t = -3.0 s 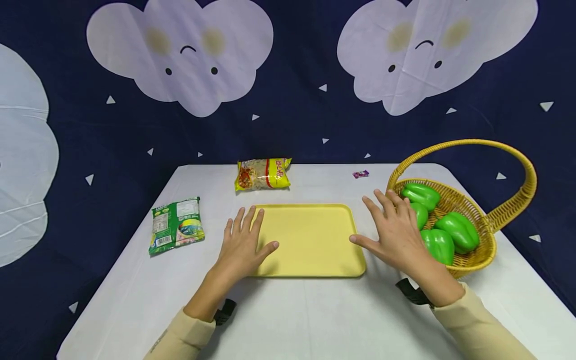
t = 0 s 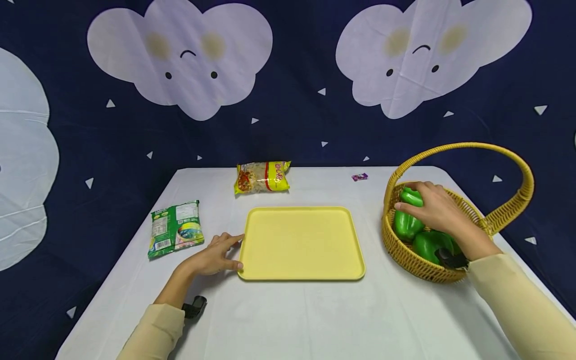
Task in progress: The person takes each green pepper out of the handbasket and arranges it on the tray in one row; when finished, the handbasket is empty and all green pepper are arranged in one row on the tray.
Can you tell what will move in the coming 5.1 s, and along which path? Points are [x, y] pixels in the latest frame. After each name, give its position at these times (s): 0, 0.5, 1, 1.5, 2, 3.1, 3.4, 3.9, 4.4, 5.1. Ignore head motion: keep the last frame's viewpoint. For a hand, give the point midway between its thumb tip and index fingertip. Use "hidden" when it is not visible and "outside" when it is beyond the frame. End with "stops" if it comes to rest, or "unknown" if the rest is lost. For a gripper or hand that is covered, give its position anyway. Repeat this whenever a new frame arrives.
green bell pepper: [408, 223] [408, 223] [408, 223] [408, 223] [403, 221] [399, 215] [400, 211] [402, 210] [402, 211] [406, 202]
right hand: [402, 194] [399, 197] [399, 198] [400, 204] [399, 205] [399, 206] [402, 203] [403, 203] [402, 205] [409, 196]

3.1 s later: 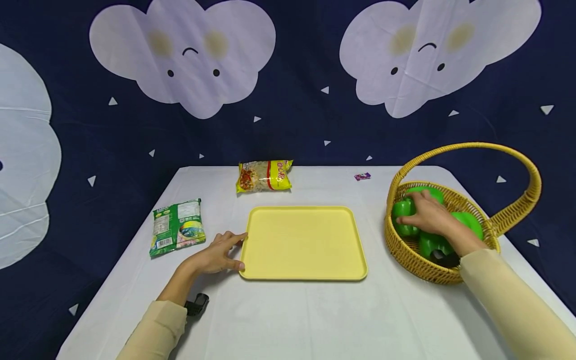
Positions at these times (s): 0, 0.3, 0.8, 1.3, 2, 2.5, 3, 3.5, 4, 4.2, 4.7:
green bell pepper: [406, 217] [406, 213] [407, 212] [407, 212] [413, 203] [420, 202] [418, 206] [388, 214] [357, 219] [346, 221] [322, 224]
right hand: [402, 207] [406, 204] [406, 203] [405, 205] [413, 196] [422, 195] [419, 201] [389, 211] [358, 216] [347, 218] [323, 222]

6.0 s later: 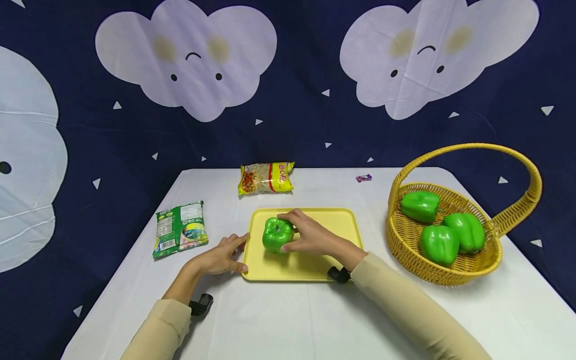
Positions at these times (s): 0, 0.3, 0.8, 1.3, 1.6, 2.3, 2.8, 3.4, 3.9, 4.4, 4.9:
green bell pepper: [278, 234] [273, 236] [263, 237] [257, 238] stops
right hand: [279, 233] [274, 235] [264, 236] [257, 237] [255, 237] [260, 233] [289, 223] [352, 205] [392, 198] [416, 199] [421, 206]

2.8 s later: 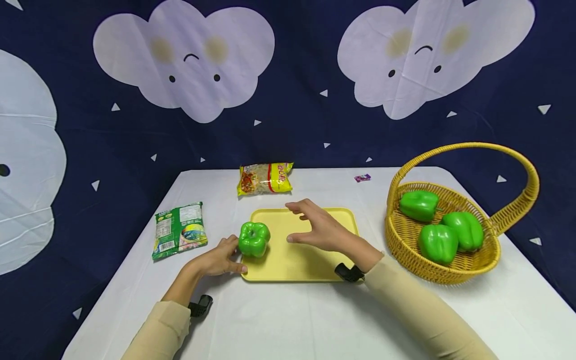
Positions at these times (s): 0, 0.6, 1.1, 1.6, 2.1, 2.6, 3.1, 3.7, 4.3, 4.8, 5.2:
green bell pepper: [437, 244] [437, 244] [437, 244] [437, 244] [437, 244] [437, 244] [437, 244] [436, 248] [422, 237] [419, 233] [418, 233]
right hand: [288, 223] [351, 205] [391, 198] [414, 199] [420, 206] [425, 216] [422, 222] [415, 228] [403, 224] stops

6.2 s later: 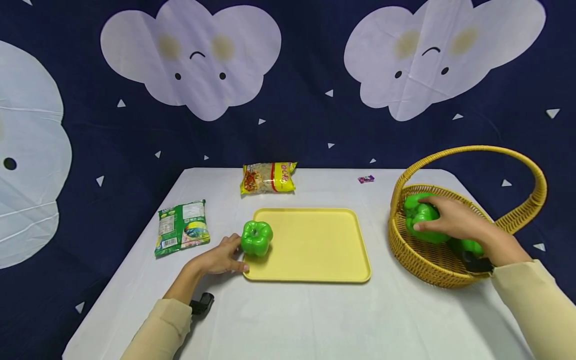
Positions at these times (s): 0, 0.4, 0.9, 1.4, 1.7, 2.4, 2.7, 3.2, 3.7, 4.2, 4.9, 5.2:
green bell pepper: [428, 223] [430, 216] [417, 217] [380, 224] [363, 227] [323, 228] [311, 231] [297, 235] [291, 237] stops
right hand: [417, 214] [426, 207] [416, 213] [383, 221] [364, 223] [326, 225] [314, 228] [299, 233] [293, 235] [289, 235] [291, 234] [297, 229]

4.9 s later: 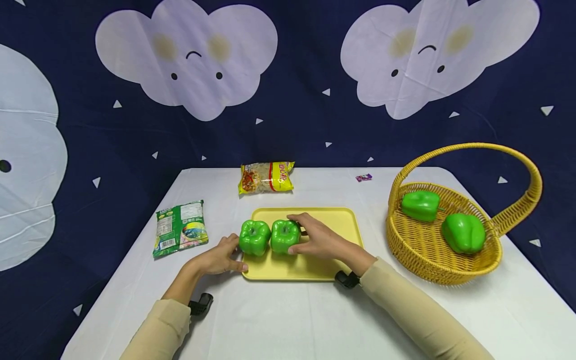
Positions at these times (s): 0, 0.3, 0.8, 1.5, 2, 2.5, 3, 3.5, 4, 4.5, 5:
green bell pepper: [420, 205] [420, 205] [420, 205] [420, 205] [420, 205] [420, 205] [420, 205] [420, 205] [418, 206] [414, 211] [412, 216]
right hand: [289, 233] [295, 229] [330, 214] [395, 200] [418, 191] [420, 188] [422, 190] [424, 193] [421, 198] [416, 204] [414, 208]

